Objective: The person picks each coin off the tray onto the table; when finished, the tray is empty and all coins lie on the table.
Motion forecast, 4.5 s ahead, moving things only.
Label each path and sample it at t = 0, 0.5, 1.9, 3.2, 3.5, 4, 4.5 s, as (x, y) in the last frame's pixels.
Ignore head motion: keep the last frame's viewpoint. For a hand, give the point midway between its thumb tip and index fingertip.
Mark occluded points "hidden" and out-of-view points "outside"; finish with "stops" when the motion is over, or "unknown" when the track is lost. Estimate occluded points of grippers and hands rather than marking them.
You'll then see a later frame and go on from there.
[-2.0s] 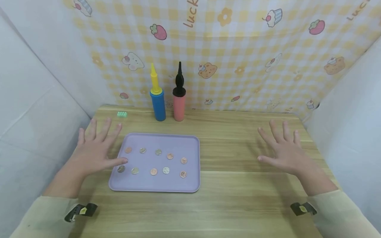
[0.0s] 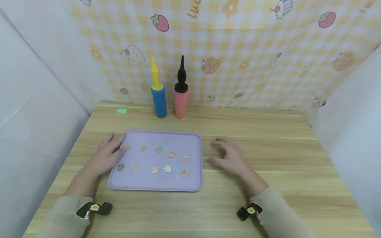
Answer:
small copper coin: (186, 159) (186, 159) (186, 158) (197, 146) (205, 142) (209, 143) (209, 144)
right hand: (209, 150) (189, 152) (183, 159) (193, 147) (201, 143) (205, 144) (204, 145)

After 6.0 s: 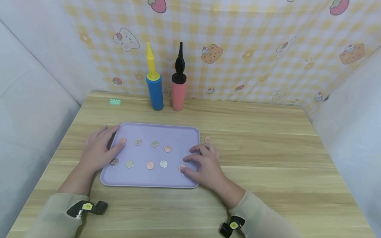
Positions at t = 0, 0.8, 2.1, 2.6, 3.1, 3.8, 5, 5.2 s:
copper coin: (182, 169) (182, 172) (180, 173) (184, 168) (204, 163) (208, 165) hidden hidden
right hand: (181, 166) (179, 174) (174, 176) (179, 171) (197, 167) (203, 168) (202, 163) (199, 158)

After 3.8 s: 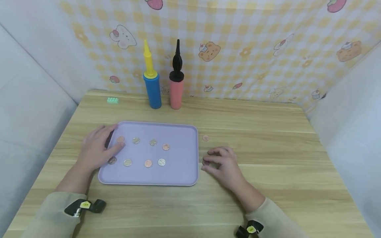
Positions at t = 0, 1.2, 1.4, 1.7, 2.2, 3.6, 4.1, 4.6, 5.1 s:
copper coin: (166, 147) (166, 147) (166, 147) (166, 147) (166, 147) (167, 147) (168, 148) (174, 136) (174, 141)
right hand: (201, 166) (200, 161) (197, 156) (188, 150) (173, 143) (162, 148) (161, 151) (168, 137) (167, 142)

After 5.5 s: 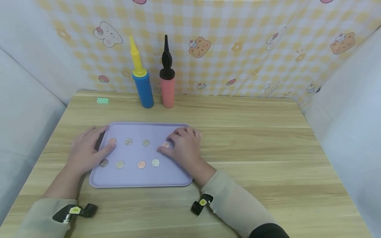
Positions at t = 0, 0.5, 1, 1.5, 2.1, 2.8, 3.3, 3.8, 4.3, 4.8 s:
copper coin: (166, 144) (166, 145) (166, 145) (165, 146) (163, 147) (162, 146) (164, 144) (166, 145) (169, 146) (195, 137)
right hand: (161, 146) (162, 147) (162, 147) (158, 147) (156, 148) (156, 148) (158, 145) (159, 148) (164, 147) (188, 138)

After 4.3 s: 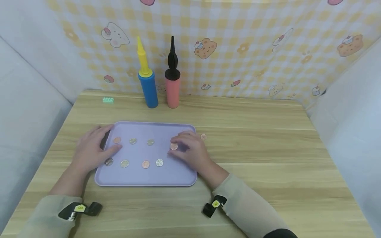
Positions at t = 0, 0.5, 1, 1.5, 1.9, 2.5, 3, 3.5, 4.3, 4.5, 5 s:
copper coin: (174, 146) (199, 138) (221, 136) (222, 137) (222, 137) (222, 137) hidden hidden (223, 136) stops
right hand: (168, 147) (193, 138) (214, 137) (216, 138) (218, 138) (218, 137) (219, 133) (202, 137) (167, 152) (159, 159) (156, 164)

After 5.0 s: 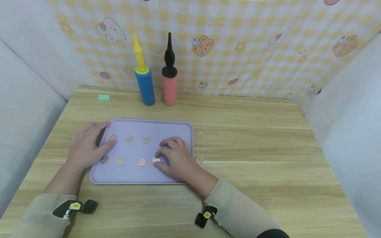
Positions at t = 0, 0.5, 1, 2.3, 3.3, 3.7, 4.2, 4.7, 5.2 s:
shiny silver coin: (156, 160) (157, 162) hidden (158, 161) (191, 158) (211, 158) (221, 158) stops
right hand: (153, 162) (154, 163) (150, 165) (152, 164) (185, 162) (205, 160) (217, 162) stops

